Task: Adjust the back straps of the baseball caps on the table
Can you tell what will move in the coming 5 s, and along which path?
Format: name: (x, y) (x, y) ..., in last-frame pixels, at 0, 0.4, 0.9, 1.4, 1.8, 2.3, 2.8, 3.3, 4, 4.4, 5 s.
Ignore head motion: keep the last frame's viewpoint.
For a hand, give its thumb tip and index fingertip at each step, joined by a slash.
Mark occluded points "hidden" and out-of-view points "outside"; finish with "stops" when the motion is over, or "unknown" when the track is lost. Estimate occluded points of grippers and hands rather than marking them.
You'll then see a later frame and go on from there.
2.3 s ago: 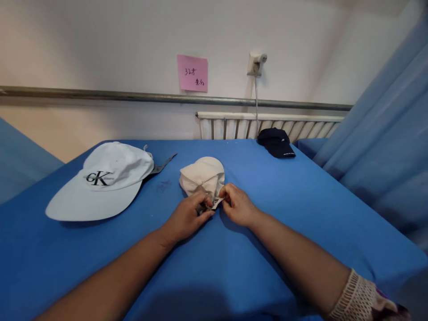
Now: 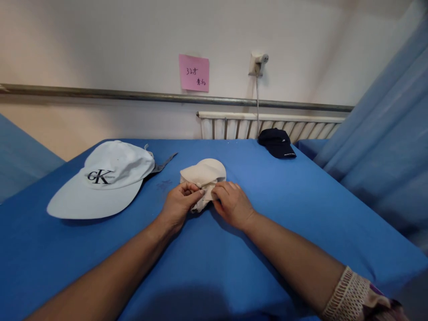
left hand: (207, 191)/(197, 192) (212, 201)/(204, 198) (215, 200)/(205, 197) (215, 201)/(206, 198) (213, 202)/(206, 199) (211, 202)/(204, 198) (212, 204)/(205, 201) stops
right hand: (215, 200)/(211, 198) (217, 194)/(216, 196) (216, 196)/(218, 195) (216, 196)/(219, 197) (217, 198)/(218, 200) (217, 205)/(217, 208) (217, 207)/(215, 209) (215, 207)/(216, 209) (217, 206)/(216, 210) (216, 206)/(216, 207) (215, 207)/(212, 208)

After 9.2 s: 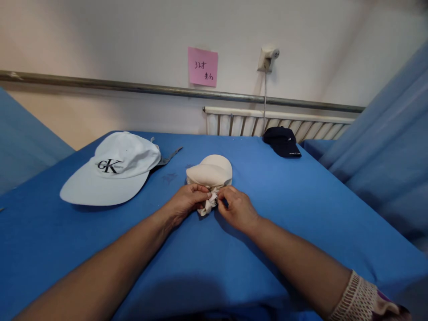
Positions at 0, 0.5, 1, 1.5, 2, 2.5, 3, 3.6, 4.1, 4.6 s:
left hand: (214, 195)/(209, 194) (213, 195)/(209, 194) (214, 195)/(209, 194) (213, 196)/(207, 193) (221, 215)/(220, 208) (218, 212)/(219, 212) (218, 207)/(215, 212) (215, 206)/(218, 205) (216, 207)/(224, 202) (215, 206)/(220, 203)
right hand: (221, 201)/(218, 203) (225, 194)/(223, 196) (218, 203)/(219, 204) (224, 194)/(226, 197) (218, 200)/(220, 206) (222, 192)/(220, 199) (219, 204)/(218, 198) stops

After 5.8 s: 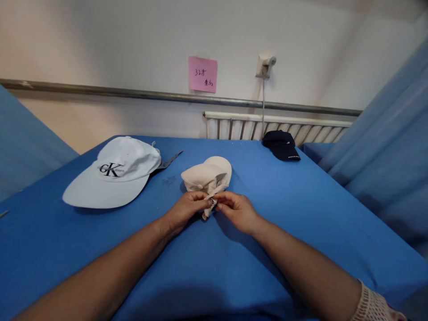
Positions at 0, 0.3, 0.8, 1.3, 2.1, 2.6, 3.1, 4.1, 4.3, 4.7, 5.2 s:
right hand: (217, 208)/(210, 198) (216, 207)/(210, 198) (217, 202)/(211, 201) (218, 204)/(213, 205) (219, 205)/(218, 208) (218, 205)/(217, 207) (218, 204)/(220, 208) stops

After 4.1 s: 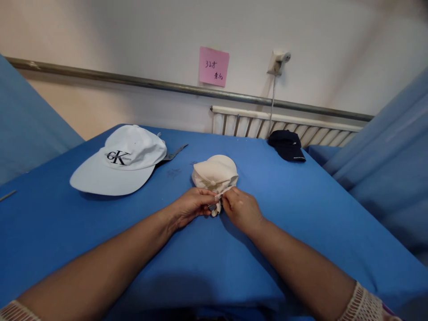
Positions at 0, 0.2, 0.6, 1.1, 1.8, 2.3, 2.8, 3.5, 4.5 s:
right hand: (225, 199)/(223, 202) (224, 201)/(224, 203) (225, 200)/(228, 202) (225, 206)/(225, 203) (233, 193)/(234, 193) (224, 203)/(221, 204) (225, 201)/(225, 204) (223, 202)/(226, 201) (237, 195)/(238, 199)

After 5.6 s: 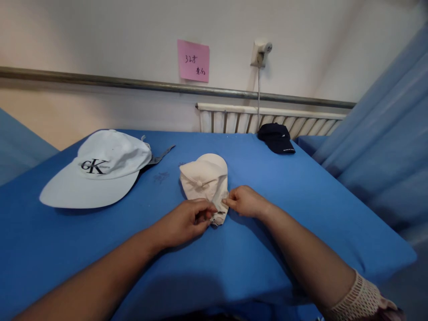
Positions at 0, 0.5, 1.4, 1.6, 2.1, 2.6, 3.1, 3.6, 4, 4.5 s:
beige baseball cap: (205, 181) (204, 178) (205, 182) (205, 179) (203, 170) (205, 169) (205, 170) (197, 172) stops
left hand: (213, 223)/(219, 218) (214, 213)/(208, 219) (207, 202)/(201, 207) (206, 189)/(201, 195) (201, 188)/(206, 194) (191, 187)/(195, 180) (204, 197)/(204, 186) (203, 191)/(204, 187) (205, 193)/(206, 190) (205, 193)/(206, 190)
right hand: (223, 203)/(233, 211) (216, 204)/(218, 210) (213, 224)/(219, 219) (209, 213)/(215, 211) (216, 189)/(219, 192) (209, 192)/(216, 193) (215, 186)/(220, 188) (218, 183)/(220, 187) (207, 195)/(215, 196) (215, 186)/(218, 189)

